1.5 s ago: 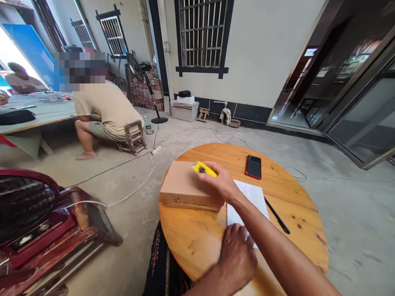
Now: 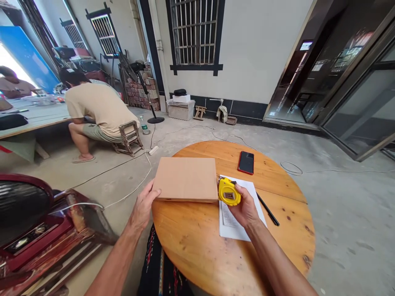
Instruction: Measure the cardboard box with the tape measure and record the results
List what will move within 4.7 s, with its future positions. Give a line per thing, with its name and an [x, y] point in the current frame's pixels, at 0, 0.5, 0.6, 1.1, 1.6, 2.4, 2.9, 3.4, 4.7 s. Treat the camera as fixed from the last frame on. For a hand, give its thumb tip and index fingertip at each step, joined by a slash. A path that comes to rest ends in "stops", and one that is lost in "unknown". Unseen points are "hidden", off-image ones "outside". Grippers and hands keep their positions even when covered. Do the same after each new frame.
yellow tape measure: [228, 192] [237, 210] [245, 210] [252, 230] [247, 273] [254, 187] [250, 175] [249, 175] outside
brown cardboard box: [186, 179] [186, 192] [186, 193] [188, 195] stops
left hand: [162, 188]/[162, 177] [165, 210]/[160, 196] [159, 213]/[150, 199] [210, 258]/[216, 251] [217, 264]/[209, 268] [155, 170]/[151, 175] [162, 171]/[157, 176] [163, 172]/[161, 176] [179, 204]/[181, 194]
right hand: [235, 184]/[226, 181] [244, 204]/[232, 197] [253, 203]/[238, 195] [261, 223]/[243, 218] [251, 293]/[230, 259] [243, 192]/[235, 184] [240, 179]/[234, 178] [239, 179]/[232, 176] [227, 260]/[219, 271]

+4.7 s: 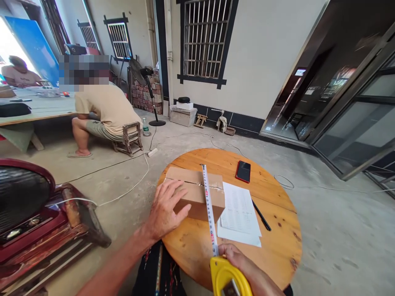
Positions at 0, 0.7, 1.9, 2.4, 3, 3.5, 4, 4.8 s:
yellow tape measure: [230, 280] [212, 248] [206, 250] [203, 256] [199, 262] [195, 271] [213, 237] [231, 202]
brown cardboard box: [194, 193] [190, 195] [180, 195] [180, 195] [192, 193] [194, 192] [193, 191] [188, 196]
left hand: [186, 202]/[189, 192] [185, 199]/[189, 193] [183, 209]/[187, 210] [182, 185]/[177, 201] [180, 201]/[187, 189] [181, 198]/[187, 189] [181, 197]/[185, 187] [164, 190]/[158, 182]
right hand: [229, 247]/[220, 260] [211, 219]/[203, 232] [201, 221]/[196, 226] unknown

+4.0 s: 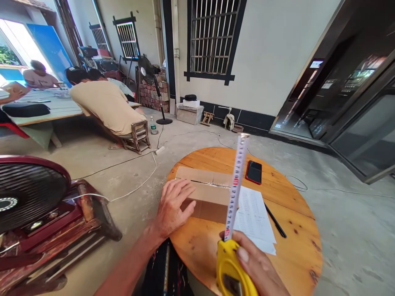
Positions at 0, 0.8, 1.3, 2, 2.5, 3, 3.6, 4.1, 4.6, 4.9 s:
yellow tape measure: [224, 243] [243, 206] [222, 269] [215, 284] [224, 274] [231, 265] [205, 192] [201, 166] stops
brown cardboard box: [204, 194] [198, 198] [200, 200] [201, 202] [200, 202] [200, 202] [200, 202] [187, 184] [194, 175] [194, 175]
left hand: [191, 199]/[195, 189] [173, 191]/[167, 182] [173, 204]/[166, 190] [173, 205]/[167, 193] [164, 205]/[166, 196] [202, 251]/[209, 236] [169, 222]/[163, 206] [176, 198]/[172, 190] [184, 206]/[174, 193] [233, 242]/[239, 235]

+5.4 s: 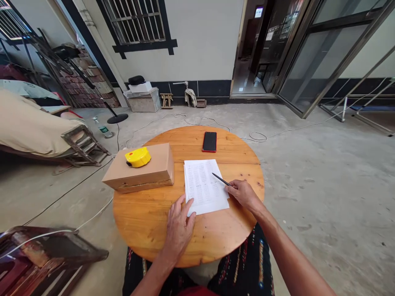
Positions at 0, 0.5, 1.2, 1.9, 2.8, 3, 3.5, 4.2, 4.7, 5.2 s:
black pen: [223, 181] [219, 183] [223, 181] [255, 196] [235, 196] [231, 196] [229, 196] stops
left hand: [191, 211]/[193, 199] [191, 212]/[194, 204] [208, 216]/[214, 207] [209, 217]/[212, 205] stops
right hand: [227, 187]/[229, 192] [225, 190]/[225, 194] [226, 187]/[226, 193] [252, 196]/[248, 190] [221, 192]/[217, 194] [218, 193]/[217, 198] stops

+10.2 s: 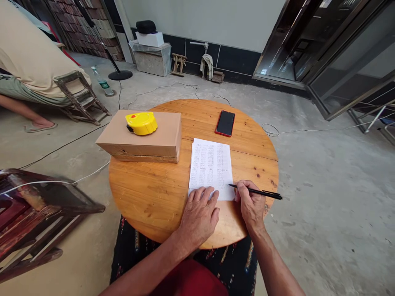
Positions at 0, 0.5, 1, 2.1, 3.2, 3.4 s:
black pen: [256, 191] [244, 187] [235, 181] [235, 181] [235, 181] hidden
left hand: [216, 208]/[219, 193] [218, 210]/[220, 194] [218, 211]/[216, 201] [203, 217]/[210, 209] [175, 210]/[182, 200] [177, 207]/[184, 198]
right hand: [241, 183]/[238, 189] [243, 179]/[237, 168] [247, 173]/[240, 163] [235, 179]/[232, 168] [219, 173]/[216, 172] [219, 167]/[216, 166]

